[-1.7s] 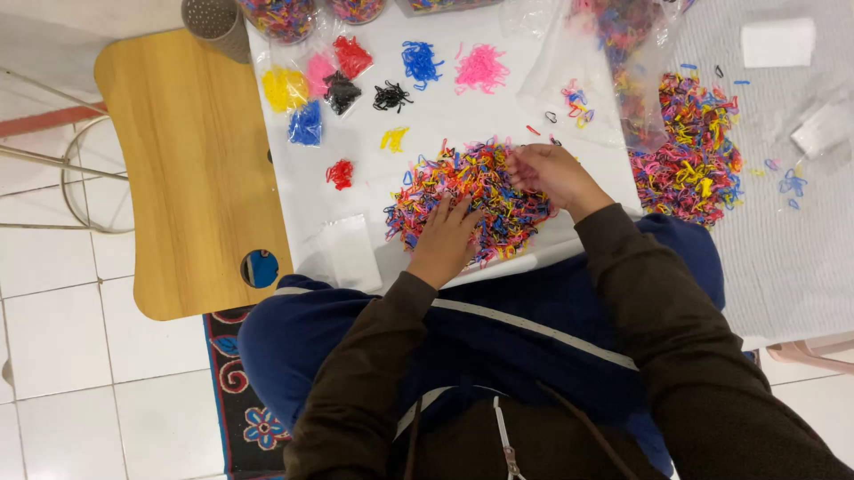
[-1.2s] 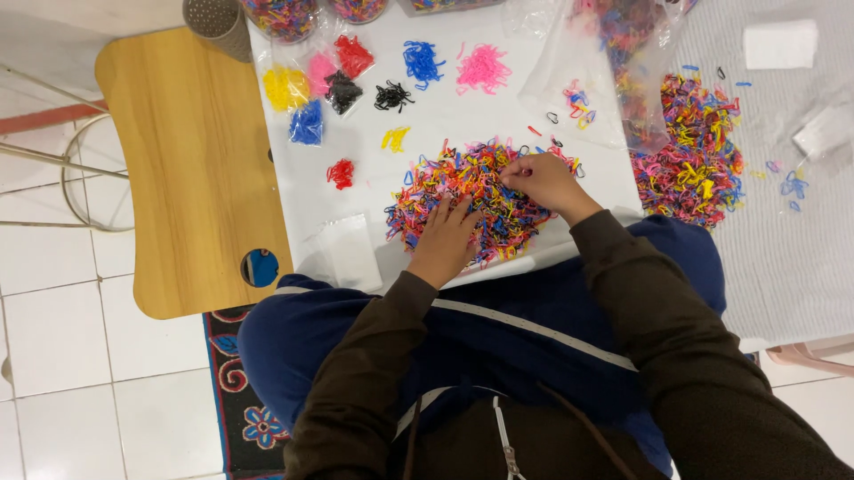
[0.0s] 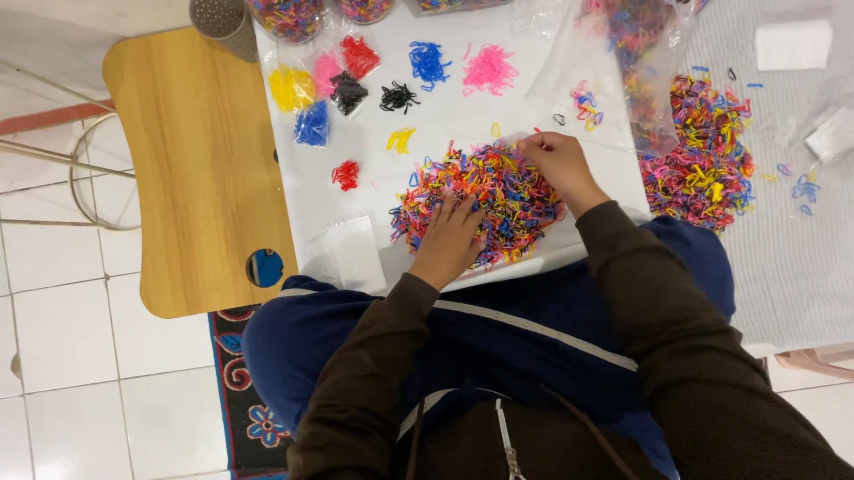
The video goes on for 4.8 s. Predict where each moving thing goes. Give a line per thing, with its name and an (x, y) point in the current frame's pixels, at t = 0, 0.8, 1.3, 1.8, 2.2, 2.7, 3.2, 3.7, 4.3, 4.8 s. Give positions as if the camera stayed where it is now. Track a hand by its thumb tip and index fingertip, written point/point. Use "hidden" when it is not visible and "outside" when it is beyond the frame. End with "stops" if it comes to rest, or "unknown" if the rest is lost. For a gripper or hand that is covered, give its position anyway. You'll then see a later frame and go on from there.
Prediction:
small clear plastic bag: (355, 253) (355, 253) (355, 253) (355, 253) (355, 253) (355, 253) (359, 266) (369, 264) (540, 235) (536, 240)
left hand: (481, 247)/(481, 213) (469, 241)/(470, 213) (468, 237)/(468, 208) (466, 235)/(463, 206) (460, 229)/(458, 203) (370, 265)/(330, 239) (349, 265)/(340, 262) (372, 248)/(364, 236) (519, 205)/(509, 195) (539, 245)/(528, 237)
right hand: (521, 144)/(521, 145) (515, 143)/(517, 139) (520, 129)/(518, 132) (519, 51)/(501, 63) (496, 38)/(494, 33) (385, 276)/(376, 261) (378, 272)/(384, 260) (378, 266)/(389, 246) (545, 218)/(543, 235) (520, 223)/(532, 229)

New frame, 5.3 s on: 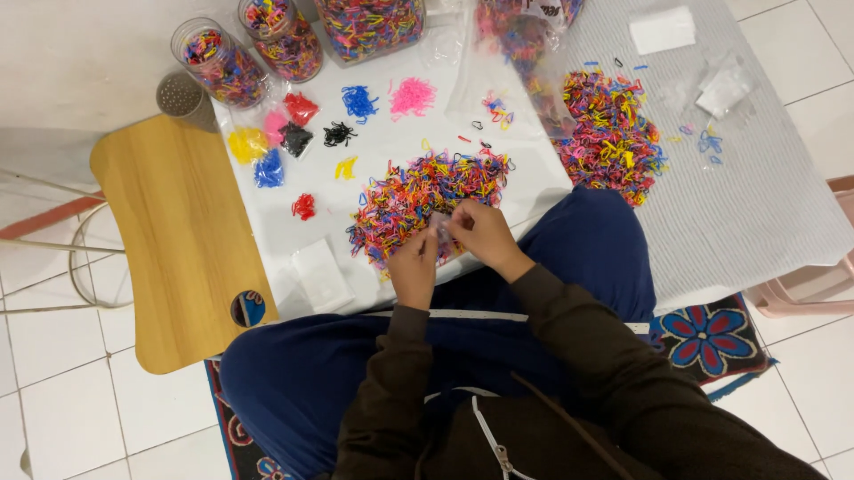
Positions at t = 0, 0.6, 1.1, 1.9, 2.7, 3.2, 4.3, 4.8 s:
small clear plastic bag: (442, 229) (451, 245) (435, 227) (433, 247) (415, 237) (406, 245) (365, 211) (364, 209)
left hand: (432, 233)/(435, 231) (435, 256)/(440, 233) (432, 240)/(427, 232) (462, 259)/(448, 228) (426, 251)/(417, 244) (430, 269)/(428, 230) (395, 230)/(391, 218) (392, 223)/(385, 213)
right hand: (448, 227)/(453, 224) (449, 246)/(447, 233) (463, 201)/(466, 199) (444, 233)/(443, 229) (423, 244)/(433, 224) (419, 256)/(423, 256) (372, 116)/(389, 69) (402, 120)/(396, 94)

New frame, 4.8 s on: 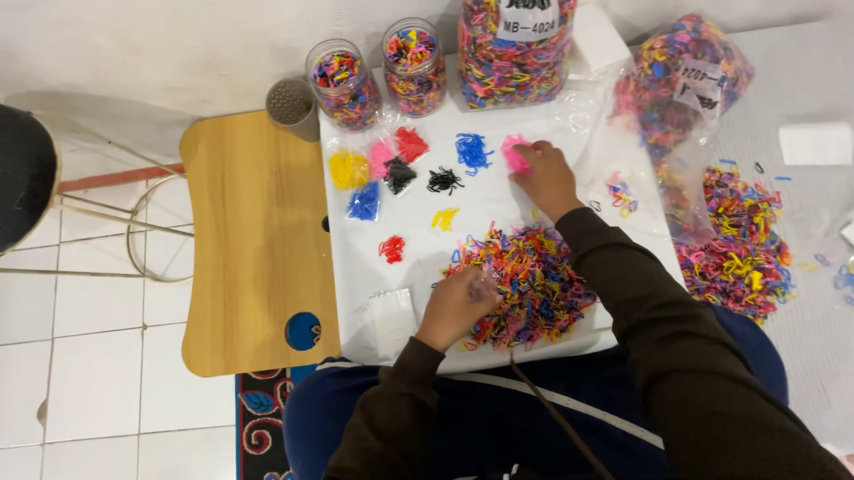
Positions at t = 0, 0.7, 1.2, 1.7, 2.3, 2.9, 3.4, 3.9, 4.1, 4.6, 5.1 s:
small clear plastic bag: (482, 288) (474, 262) (508, 168) (525, 166) (524, 166) (528, 167) (532, 173) (526, 182) (530, 182) (483, 199) (490, 189)
bunch of pink rubber bands: (516, 153) (520, 153) (529, 153) (532, 160) (527, 163) (528, 167) (532, 173) (526, 182) (530, 183) (482, 201) (489, 191)
left hand: (500, 302)/(490, 286) (491, 273)/(480, 263) (520, 182)/(513, 172) (528, 181)/(523, 166) (540, 179)/(525, 169) (546, 180)/(536, 163) (559, 187)/(544, 170) (545, 195)/(535, 175) (548, 196)/(542, 171) (501, 198)/(495, 184) (506, 187)/(498, 173)
right hand: (513, 177)/(514, 149) (535, 145)/(537, 139) (542, 148)/(540, 138) (537, 162)/(533, 156) (528, 165)/(523, 162) (532, 173)/(527, 170) (542, 150)/(535, 147) (541, 171)/(536, 167) (539, 172)/(528, 157) (497, 169)/(501, 126) (503, 176)/(507, 151)

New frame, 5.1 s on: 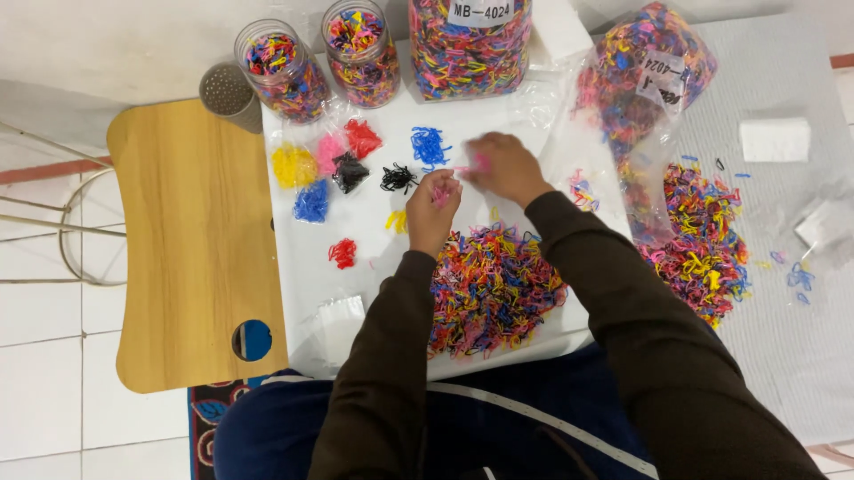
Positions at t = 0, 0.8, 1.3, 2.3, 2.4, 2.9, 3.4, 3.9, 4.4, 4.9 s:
small clear plastic bag: (443, 192) (471, 175) (475, 175) (477, 172) (479, 170) (478, 180) (475, 184) (418, 250) stops
bunch of pink rubber bands: (442, 195) (474, 170) (478, 170) (477, 172) (479, 170) (478, 180) (475, 184) (418, 250) stops
left hand: (459, 189)/(451, 175) (483, 180)/(474, 166) (482, 186)/(471, 172) (497, 177)/(484, 169) (498, 177)/(485, 169) (499, 189)/(485, 176) (500, 193)/(485, 178) (436, 250)/(428, 244) (433, 246)/(418, 243) (432, 245)/(421, 239)
right hand: (459, 176)/(464, 149) (487, 160)/(481, 153) (485, 170)/(470, 169) (485, 164)/(476, 161) (490, 155)/(479, 151) (480, 167)/(479, 166) (475, 168)/(474, 168) (454, 196)/(442, 185) (517, 193)/(510, 162) (496, 193)/(488, 172)

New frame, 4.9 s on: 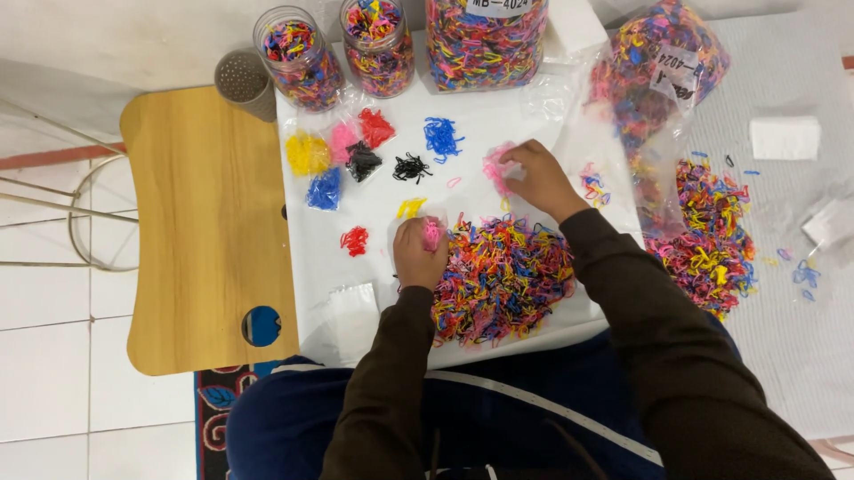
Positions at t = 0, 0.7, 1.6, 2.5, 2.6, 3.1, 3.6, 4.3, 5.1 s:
small clear plastic bag: (432, 233) (431, 234) (434, 233) (463, 225) (468, 223) (488, 250) (491, 304) (488, 300) (471, 299)
bunch of pink rubber bands: (432, 233) (431, 234) (434, 233) (463, 225) (468, 223) (487, 251) (491, 304) (488, 300) (471, 299)
left hand: (444, 231)/(433, 224) (442, 230)/(433, 223) (445, 230)/(434, 222) (476, 225)/(465, 215) (483, 225)/(470, 214) (505, 254)/(488, 245) (499, 311)/(489, 289) (501, 311)/(498, 272) (487, 314)/(485, 279)
right hand: (508, 182)/(501, 160) (440, 195)/(440, 188) (488, 189)/(474, 169) (486, 195)/(480, 184) (489, 204)/(479, 198) (504, 245)/(496, 244) (498, 306)/(485, 309) (500, 305)/(475, 301) (478, 311)/(464, 304)

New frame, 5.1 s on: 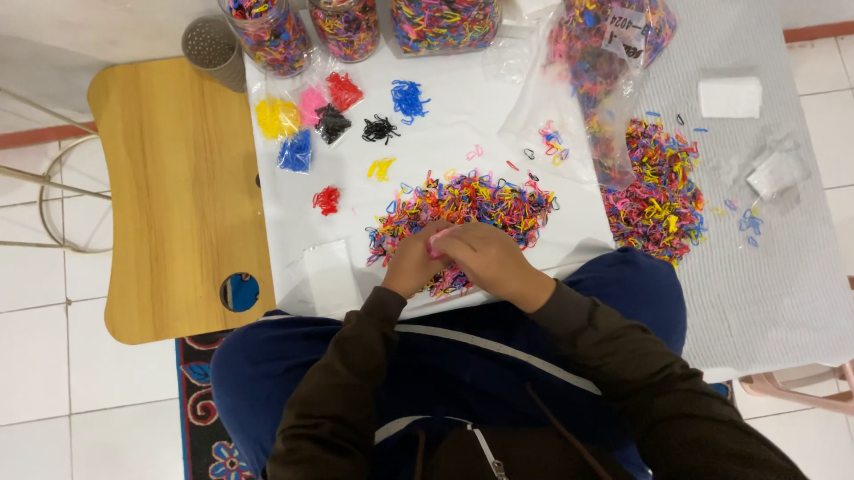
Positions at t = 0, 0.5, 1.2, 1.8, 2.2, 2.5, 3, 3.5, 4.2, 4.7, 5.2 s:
small clear plastic bag: (439, 243) (441, 236) (448, 226) (437, 228) (411, 211) (409, 212) (422, 213) (430, 224) (310, 128) (321, 147) (316, 140)
bunch of pink rubber bands: (439, 243) (439, 236) (445, 228) (436, 228) (408, 211) (407, 212) (418, 217) (430, 224) (310, 130) (322, 149) (318, 141)
left hand: (456, 261)/(453, 228) (457, 261)/(444, 245) (450, 250)/(447, 231) (444, 229)/(441, 213) (407, 217)/(407, 206) (405, 218)/(406, 206) (416, 219)/(415, 205) (426, 223)/(425, 208) (297, 140)/(293, 140) (312, 157)/(317, 141) (307, 150)/(312, 127)
right hand: (444, 249)/(430, 242) (454, 241)/(453, 223) (475, 217)/(471, 212) (460, 230)/(453, 222) (478, 155)/(458, 141) (484, 165)/(477, 164) (448, 181)/(440, 179) (448, 218)/(447, 215) (488, 214)/(479, 207) stops

